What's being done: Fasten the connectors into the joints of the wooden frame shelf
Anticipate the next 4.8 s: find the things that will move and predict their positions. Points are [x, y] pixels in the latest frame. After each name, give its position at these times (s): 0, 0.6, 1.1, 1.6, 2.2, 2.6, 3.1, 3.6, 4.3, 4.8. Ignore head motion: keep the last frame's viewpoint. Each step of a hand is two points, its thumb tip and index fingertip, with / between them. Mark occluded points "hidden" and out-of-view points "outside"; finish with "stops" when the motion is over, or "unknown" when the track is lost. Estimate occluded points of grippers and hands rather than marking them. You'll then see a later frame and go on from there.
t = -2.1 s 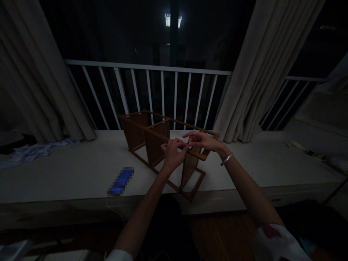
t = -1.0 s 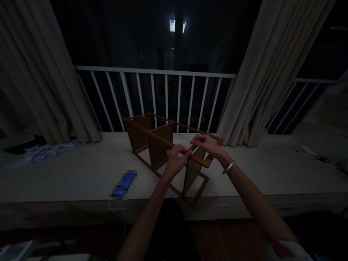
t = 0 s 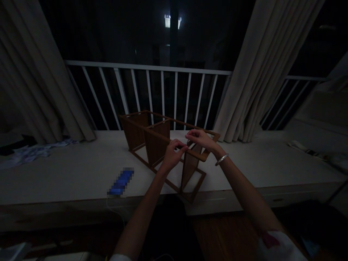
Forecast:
small metal hex key: [190, 144] [187, 143] [185, 143] [183, 140] [184, 142] [181, 142] [180, 143] [181, 145] [185, 149] [188, 149]
left hand: [187, 147]/[186, 149] [188, 148]/[187, 150] [188, 148]/[187, 150] [186, 148]/[185, 150] [185, 141]/[189, 139] [183, 142]/[184, 143] [183, 143]/[181, 144] [180, 146]/[181, 146] [186, 153]/[191, 150] [185, 153]/[192, 148]
right hand: [188, 137]/[188, 139] [188, 141]/[186, 140] [187, 145]/[186, 143] [187, 146]/[187, 146] [188, 146]/[187, 145] [188, 147]/[185, 145] stops

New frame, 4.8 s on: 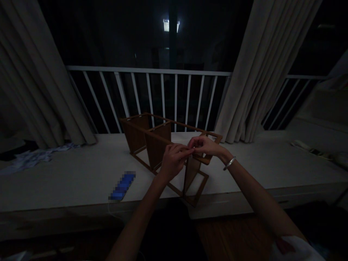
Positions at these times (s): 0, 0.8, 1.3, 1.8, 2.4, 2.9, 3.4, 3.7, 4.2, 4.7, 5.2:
small metal hex key: [190, 152] [195, 155] [198, 152] [199, 150] [194, 150] [194, 150] [192, 147] [191, 143] [190, 143] [188, 144] [186, 144]
left hand: [188, 156]/[194, 151] [191, 155]/[197, 152] [193, 152]/[197, 151] [193, 150]/[196, 150] [194, 148]/[193, 148] [194, 147]/[193, 148] [193, 147]/[194, 147] [192, 147]/[193, 148] [191, 148]/[194, 146] [186, 148]/[193, 145] [187, 148]/[192, 146]
right hand: [192, 151]/[190, 149] [193, 153]/[191, 150] [193, 146]/[191, 145] [194, 143]/[191, 142] [195, 146]/[191, 143] [195, 146]/[191, 143] [193, 145]/[191, 143] [193, 144]/[191, 141] [192, 144]/[190, 143] [192, 145]/[188, 144] [192, 147]/[187, 145]

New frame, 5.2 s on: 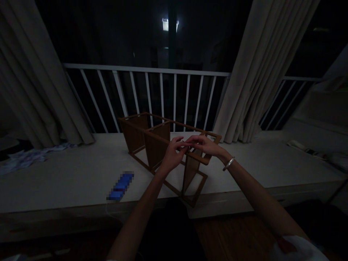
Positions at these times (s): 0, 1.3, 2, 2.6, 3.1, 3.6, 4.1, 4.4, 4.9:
small metal hex key: [185, 144] [184, 146] [187, 150] [192, 154] [196, 153] [197, 153] [198, 151] [195, 148] [192, 149]
left hand: [187, 147]/[191, 145] [185, 148]/[191, 145] [188, 153]/[193, 147] [187, 158]/[196, 149] [190, 155]/[198, 150] [193, 154]/[197, 151] [193, 152]/[196, 151] [193, 150]/[195, 149] [191, 151]/[190, 152]

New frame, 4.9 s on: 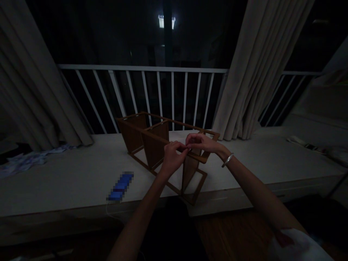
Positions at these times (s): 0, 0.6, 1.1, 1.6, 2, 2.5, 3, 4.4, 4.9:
small metal hex key: [189, 148] [187, 148] [187, 145] [185, 144] [182, 142] [182, 142] [182, 142] [182, 146] [184, 151]
left hand: [188, 150]/[187, 151] [182, 152]/[186, 151] [185, 151]/[185, 152] [187, 151]/[186, 152] [187, 151]/[186, 152] [185, 150]/[185, 150] [178, 146]/[183, 139] [182, 148]/[181, 147] [187, 155]/[188, 152]

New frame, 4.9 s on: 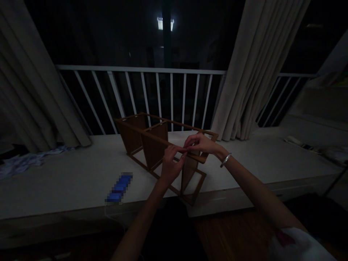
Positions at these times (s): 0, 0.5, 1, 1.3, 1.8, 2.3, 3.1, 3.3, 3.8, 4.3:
small metal hex key: [183, 152] [186, 153] [187, 154] [190, 153] [193, 151] [189, 149] [188, 145] [187, 144] [184, 142] [179, 143]
left hand: [186, 155]/[186, 153] [184, 154]/[189, 149] [183, 150]/[188, 148] [186, 150]/[188, 149] [186, 148]/[188, 149] [186, 148]/[186, 151] [188, 149]/[185, 152] [188, 149]/[185, 152] [186, 150]/[185, 153] [184, 152]/[182, 149]
right hand: [189, 151]/[186, 147] [188, 151]/[186, 147] [188, 151]/[185, 147] [189, 151]/[185, 147] [189, 142]/[187, 141] [188, 146]/[188, 144] [187, 142]/[191, 139] [187, 143]/[191, 145] [186, 148]/[187, 148] [186, 148]/[185, 149]

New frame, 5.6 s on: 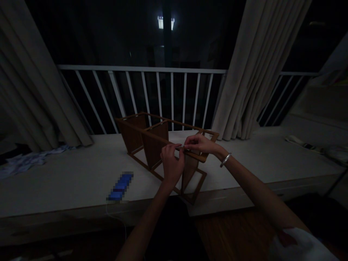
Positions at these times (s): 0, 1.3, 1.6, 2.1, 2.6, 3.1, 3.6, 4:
small metal hex key: [180, 147] [187, 151] [189, 152] [192, 153] [194, 152] [190, 152] [188, 151] [186, 149]
left hand: [182, 151]/[182, 147] [188, 153]/[191, 149] [186, 152]/[191, 149] [185, 152]/[191, 149] [198, 155]/[192, 150] [187, 156]/[191, 149] [183, 155]/[189, 149] [181, 154]/[187, 148]

